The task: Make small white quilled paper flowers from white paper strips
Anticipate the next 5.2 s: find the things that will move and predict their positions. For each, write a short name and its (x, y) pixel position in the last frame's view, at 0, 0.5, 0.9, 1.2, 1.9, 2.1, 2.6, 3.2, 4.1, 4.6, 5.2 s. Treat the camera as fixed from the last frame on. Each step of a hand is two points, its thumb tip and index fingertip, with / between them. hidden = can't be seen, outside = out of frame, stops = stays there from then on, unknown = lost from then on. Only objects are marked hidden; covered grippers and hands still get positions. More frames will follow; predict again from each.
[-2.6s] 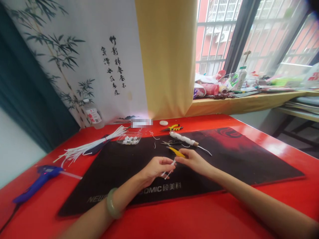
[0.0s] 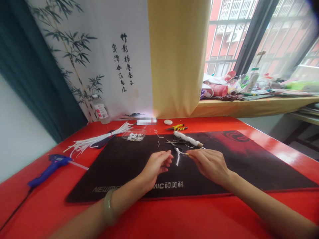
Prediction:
yellow tweezers: (188, 154) (184, 163) (183, 164) (183, 165) (182, 165) (181, 165) (179, 164) (177, 162) (177, 162) (178, 164) (181, 168)
folded white paper strip flower: (178, 156) (176, 156) (174, 155) (174, 155) (173, 153) (174, 153) (185, 175) (170, 152) (169, 152) (171, 155) (171, 161)
left hand: (171, 151)/(173, 157) (179, 160)/(180, 168) (179, 162)/(178, 165) (179, 162)/(179, 165) (179, 159)/(177, 164) (178, 161)/(177, 167) (182, 170)/(186, 177) (175, 159)/(172, 162) (174, 158)/(172, 161) (176, 159)/(174, 162) (174, 158)/(171, 161)
right hand: (192, 157)/(188, 156) (190, 164)/(184, 163) (190, 165)/(185, 163) (191, 164)/(185, 163) (188, 167)/(182, 166) (186, 167)/(183, 170) (185, 171)/(188, 181) (185, 163)/(181, 163) (182, 165)/(182, 163) (181, 166)/(185, 168) (181, 170)/(178, 162)

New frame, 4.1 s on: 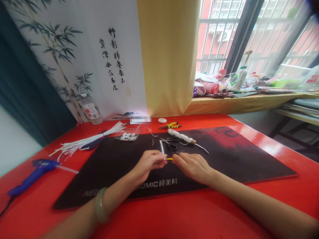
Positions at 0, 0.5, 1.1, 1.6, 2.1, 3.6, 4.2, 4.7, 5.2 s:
yellow tweezers: (171, 159) (172, 162) (174, 165) (176, 161) (178, 166) (175, 168) (173, 168) (170, 165) (171, 164)
folded white paper strip flower: (162, 150) (165, 153) (164, 159) (164, 155) (167, 160) (168, 160) (167, 161) (165, 158) (165, 157)
right hand: (175, 163)/(176, 160) (175, 164)/(179, 165) (174, 167)/(171, 160) (177, 162)/(178, 163) (176, 170)/(178, 167) (174, 173)/(178, 168) (176, 169)/(178, 169) (172, 167)/(175, 164) (174, 165)/(177, 164)

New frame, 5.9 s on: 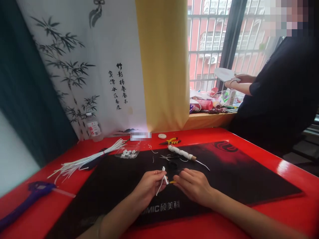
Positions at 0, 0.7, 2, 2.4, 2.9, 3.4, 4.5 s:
yellow tweezers: (172, 182) (174, 181) (174, 185) (173, 182) (175, 181) (180, 180) (180, 177)
folded white paper strip flower: (164, 176) (166, 176) (168, 179) (168, 178) (170, 179) stops
left hand: (168, 172)/(167, 175) (169, 173)/(167, 175) (171, 178)/(171, 178) (171, 178)/(170, 177) (170, 175)/(171, 178) (175, 181)/(175, 176) (177, 185)/(174, 182)
right hand: (177, 183)/(175, 179) (178, 184)/(177, 181) (177, 188)/(177, 188) (177, 182)/(173, 185) (175, 179)/(176, 189) (178, 172)/(185, 185) (181, 179)/(180, 178)

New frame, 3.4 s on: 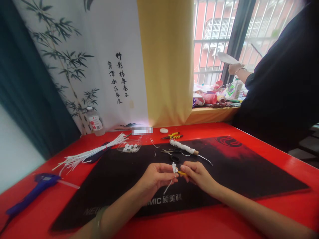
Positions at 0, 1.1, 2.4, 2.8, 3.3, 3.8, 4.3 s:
yellow tweezers: (182, 174) (183, 171) (179, 167) (181, 168) (178, 175) (186, 182) (187, 189)
folded white paper strip flower: (174, 170) (175, 172) (171, 164) (171, 166) (174, 172) (178, 175) (179, 181)
left hand: (178, 175)/(178, 170) (180, 179)/(177, 176) (174, 170)/(173, 163) (172, 172)/(176, 167) (173, 178)/(179, 172) (180, 182)/(185, 176) (179, 191)/(186, 185)
right hand: (180, 166)/(187, 179) (183, 173)/(183, 172) (178, 170)/(175, 168) (179, 171)/(179, 169) (180, 175)/(181, 181) (185, 179)/(192, 189) (187, 185)/(194, 195)

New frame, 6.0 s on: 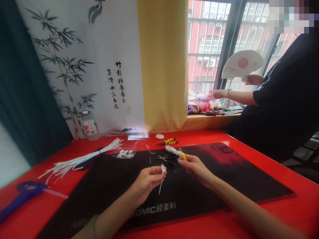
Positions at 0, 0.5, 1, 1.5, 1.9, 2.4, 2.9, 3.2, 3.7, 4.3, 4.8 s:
yellow tweezers: (183, 157) (173, 170) (174, 170) (176, 172) (178, 170) (176, 175) (176, 176) (177, 175) (178, 176) (178, 177) (176, 178)
folded white paper strip flower: (163, 171) (166, 174) (168, 175) (170, 177) (168, 179) (171, 186) (172, 187) (173, 188) (171, 186) (169, 181) (169, 182)
left hand: (166, 176)/(166, 170) (169, 179)/(167, 171) (170, 182)/(168, 173) (172, 183)/(169, 177) (165, 178)/(167, 181) (164, 195)/(169, 192) (165, 199)/(167, 197) (166, 200)/(168, 198) (163, 197)/(169, 195) (162, 193)/(168, 190) (170, 183)/(169, 179)
right hand: (179, 160)/(178, 161) (168, 175)/(167, 177) (169, 176)/(170, 180) (169, 179)/(174, 181) (171, 185)/(171, 175) (173, 182)/(172, 185) (172, 184)/(172, 186) (174, 187)/(173, 187) (172, 183)/(173, 185) (170, 180)/(171, 186) (172, 185)/(175, 187)

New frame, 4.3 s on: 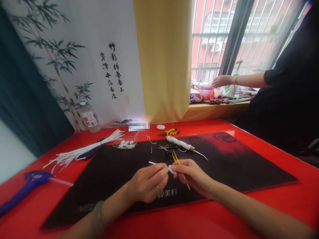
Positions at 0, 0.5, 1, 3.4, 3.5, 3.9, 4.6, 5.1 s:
yellow tweezers: (179, 166) (178, 167) (174, 166) (168, 144) (169, 143) (173, 141) stops
folded white paper strip flower: (171, 170) (171, 171) (165, 165) (155, 138) (157, 137) (158, 134) (156, 139) (157, 137)
left hand: (164, 181)/(170, 178) (171, 171)/(171, 168) (165, 162)/(164, 163) unknown
right hand: (172, 168)/(173, 174) (174, 173)/(177, 175) (169, 174)/(169, 171) (170, 145)/(167, 143) (171, 144)/(167, 143) (172, 140)/(170, 141) (170, 144)/(167, 143) (172, 142)/(172, 143)

